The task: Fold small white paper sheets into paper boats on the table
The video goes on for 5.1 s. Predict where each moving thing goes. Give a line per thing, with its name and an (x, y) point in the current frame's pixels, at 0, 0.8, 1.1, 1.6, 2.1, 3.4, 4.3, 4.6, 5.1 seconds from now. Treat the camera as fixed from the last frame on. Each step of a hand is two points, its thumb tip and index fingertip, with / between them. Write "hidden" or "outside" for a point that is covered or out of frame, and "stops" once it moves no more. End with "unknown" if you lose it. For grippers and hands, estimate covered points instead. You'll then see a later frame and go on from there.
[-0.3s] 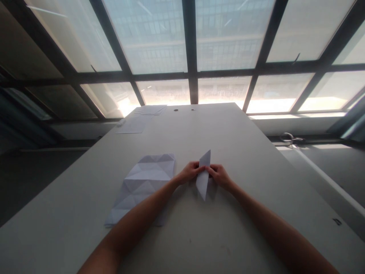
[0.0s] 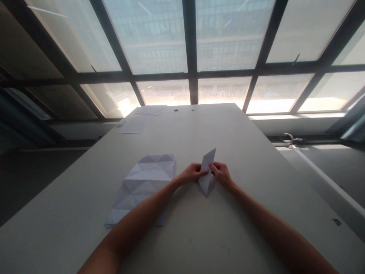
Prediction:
white paper boat: (207, 172) (207, 172) (213, 164) (214, 169) (209, 169) (206, 171) stops
left hand: (209, 172)/(208, 173) (209, 171)/(207, 175) (208, 169)/(204, 177) (205, 164)/(204, 161) (209, 168)/(210, 164) (206, 167)/(205, 170) (206, 168)/(208, 165) (206, 167)/(208, 165) (207, 167)/(205, 169)
right hand: (209, 164)/(210, 171) (208, 166)/(210, 170) (214, 160)/(215, 167) (215, 160)/(216, 166) (210, 161)/(211, 171) (208, 167)/(208, 169) (209, 165)/(207, 163) stops

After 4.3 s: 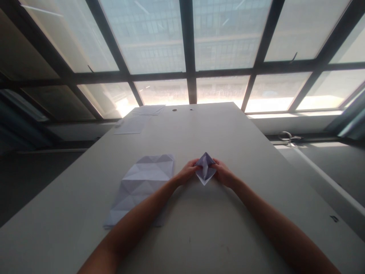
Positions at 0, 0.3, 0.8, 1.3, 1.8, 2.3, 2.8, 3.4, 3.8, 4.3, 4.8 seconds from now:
white paper boat: (205, 169) (206, 168) (204, 168) (206, 166) (206, 163) (203, 163) (217, 135) stops
left hand: (204, 167)/(206, 165) (205, 166)/(207, 164) (206, 166)/(204, 168) (202, 165)/(202, 162) (195, 159)/(197, 158) (194, 159)/(197, 157) (195, 161)/(197, 158) (194, 162)/(197, 159) (196, 162)/(198, 161) (174, 176)/(171, 173) (171, 176)/(172, 173)
right hand: (208, 165)/(206, 163) (208, 163)/(206, 161) (207, 165)/(208, 162) (211, 165)/(211, 162) (218, 159)/(217, 161) (208, 162)/(209, 164) (219, 134)/(221, 133) (221, 130)/(224, 129) (220, 129)/(221, 134) (182, 167)/(180, 172) (178, 175)/(175, 177)

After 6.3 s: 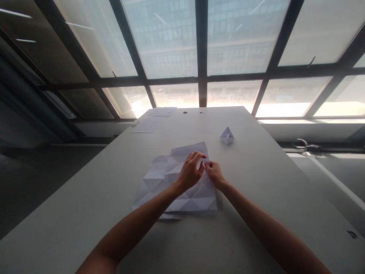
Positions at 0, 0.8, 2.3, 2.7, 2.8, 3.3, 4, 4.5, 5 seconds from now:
creased white paper sheet: (191, 180) (162, 186) (220, 178) (219, 179) (220, 180) (217, 180) stops
creased white paper sheet: hidden (134, 197) (155, 184) stops
left hand: (202, 162)/(207, 159) (148, 170)/(146, 168) (156, 155)/(150, 142) (217, 167)/(217, 158) (219, 172)/(218, 162) (214, 172)/(216, 161) (214, 168)/(214, 158) (216, 171)/(216, 160) (214, 169)/(214, 159)
right hand: (204, 163)/(205, 168) (181, 172)/(178, 168) (232, 165)/(228, 167) (234, 165)/(233, 158) (233, 167)/(233, 156) (213, 164)/(212, 157) (225, 161)/(226, 153) (218, 166)/(217, 158) (224, 163)/(224, 155)

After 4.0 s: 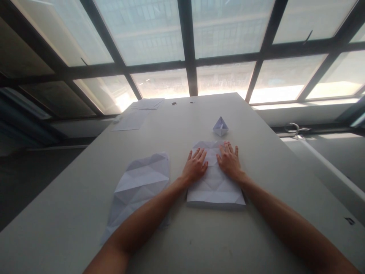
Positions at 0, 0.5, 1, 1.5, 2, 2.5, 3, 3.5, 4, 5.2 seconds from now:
right hand: (218, 155)/(219, 146) (212, 161)/(210, 152) (218, 157)/(217, 148) unknown

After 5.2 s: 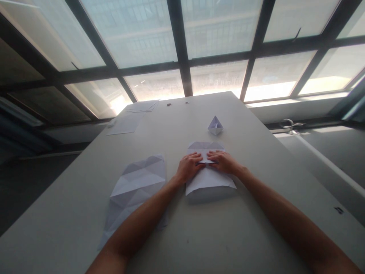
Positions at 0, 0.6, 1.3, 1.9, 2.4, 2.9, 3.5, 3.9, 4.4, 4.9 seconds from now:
creased white paper sheet: (209, 167) (207, 163) (206, 159) (209, 163) stops
left hand: (205, 165)/(206, 158) (195, 152)/(192, 154) (189, 151)/(188, 146) (204, 163)/(207, 155) (202, 162)/(202, 152) (204, 164)/(207, 153) (210, 168)/(208, 155) (203, 161)/(198, 151) (205, 165)/(207, 155) (209, 168)/(207, 155)
right hand: (209, 164)/(205, 160) (218, 151)/(218, 154) (220, 150)/(221, 142) (219, 152)/(219, 140) (220, 154)/(223, 144) (207, 163)/(203, 153) (208, 159)/(208, 150) (210, 158)/(212, 149) stops

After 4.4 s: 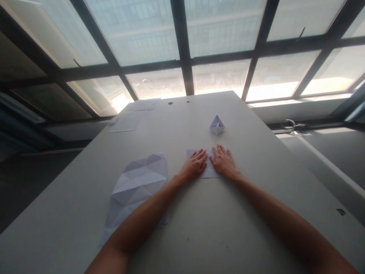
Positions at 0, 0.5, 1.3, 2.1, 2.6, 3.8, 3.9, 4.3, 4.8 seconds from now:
right hand: (212, 157)/(213, 148) (212, 157)/(213, 148) (217, 154)/(219, 146) (217, 152)/(219, 142) (213, 156)/(210, 145) (218, 158)/(208, 156) (221, 155)/(212, 151) (208, 162)/(204, 152) (208, 162)/(206, 151)

